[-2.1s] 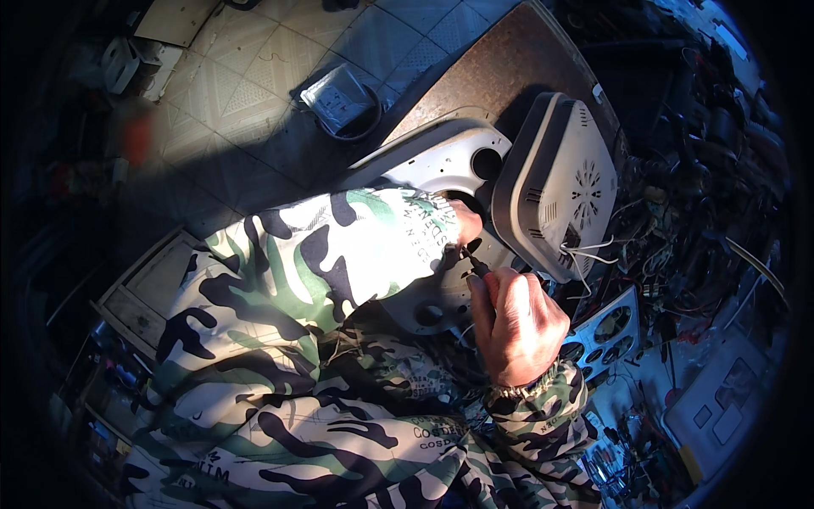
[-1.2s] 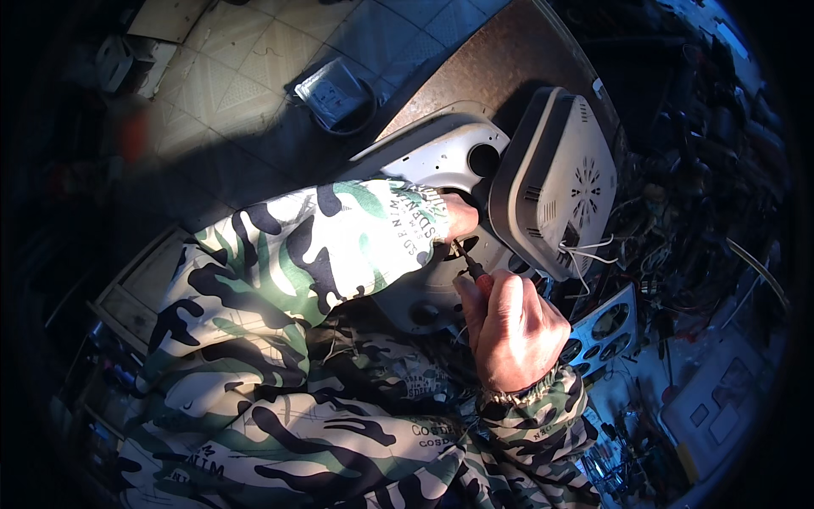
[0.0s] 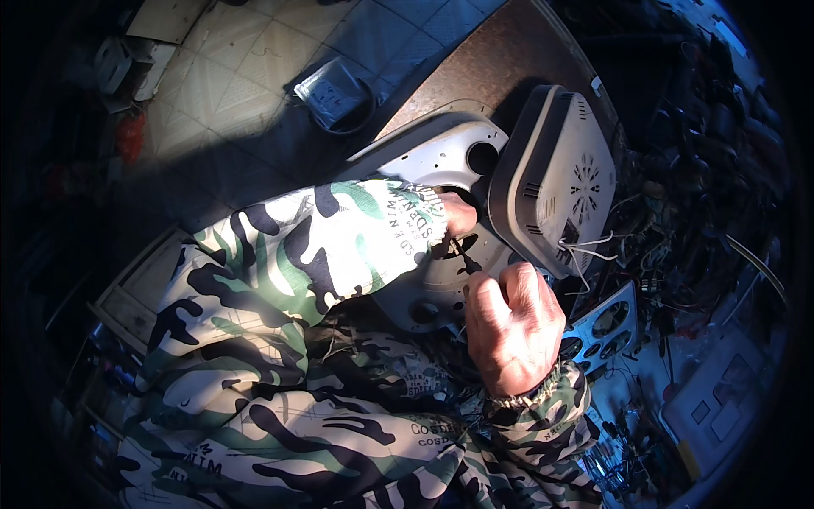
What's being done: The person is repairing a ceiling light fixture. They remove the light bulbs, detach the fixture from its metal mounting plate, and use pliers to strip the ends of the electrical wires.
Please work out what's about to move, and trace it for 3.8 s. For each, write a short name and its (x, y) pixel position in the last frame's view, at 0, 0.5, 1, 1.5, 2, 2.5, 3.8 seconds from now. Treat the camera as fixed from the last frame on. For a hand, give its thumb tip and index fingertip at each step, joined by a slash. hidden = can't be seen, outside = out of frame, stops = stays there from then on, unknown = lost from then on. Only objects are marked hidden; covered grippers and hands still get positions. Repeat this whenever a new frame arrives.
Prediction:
red-handled screwdriver: (473, 267) (480, 271) (493, 296) (481, 295) (492, 296) (494, 291) (515, 327)
left hand: (431, 243)/(437, 237) (429, 242)/(435, 235) (432, 253)/(436, 232) (434, 254)/(438, 233) (435, 252)/(439, 235) (439, 252)/(445, 239) (434, 242)/(450, 224)
right hand: (475, 304)/(483, 286) (489, 296)/(493, 278) (495, 314)/(506, 301) (484, 322)/(485, 307) (486, 310)/(506, 307) (495, 316)/(504, 290) (502, 337)/(529, 332)

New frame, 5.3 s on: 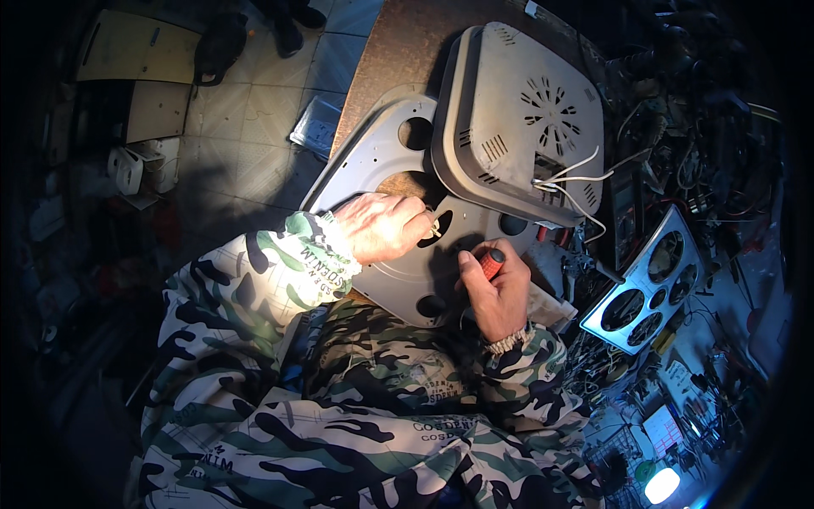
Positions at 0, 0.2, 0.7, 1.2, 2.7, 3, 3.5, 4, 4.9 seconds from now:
red-handled screwdriver: (487, 262) (470, 256) (497, 257) (479, 276) (481, 277) (461, 244) (434, 240) (465, 271) (466, 269)
left hand: (411, 228)/(422, 218) (411, 227)/(424, 222) (413, 227)/(420, 207) (409, 234)/(417, 223) (414, 233)/(422, 209) (412, 229)/(422, 218) (413, 226)/(419, 221) (419, 229)/(426, 221) (415, 250)/(426, 237)
right hand: (460, 255)/(470, 260) (449, 254)/(463, 251) (467, 243)/(475, 248) (464, 271)/(485, 264) (464, 280)/(480, 272) (449, 249)/(460, 245) (431, 240)/(433, 227) (453, 270)/(466, 261) (455, 273)/(470, 264)

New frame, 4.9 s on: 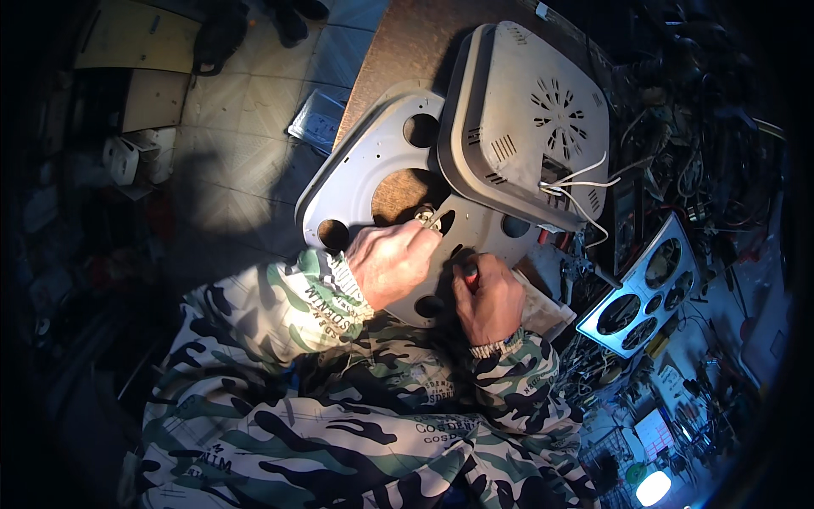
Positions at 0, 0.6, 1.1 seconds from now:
red-handled screwdriver: (468, 268) (494, 290) (488, 285)
left hand: (418, 247)/(430, 235) (422, 238)/(426, 224) (426, 242)/(421, 211)
right hand: (457, 272)/(472, 264) (476, 289)/(499, 278) (478, 291)/(486, 281)

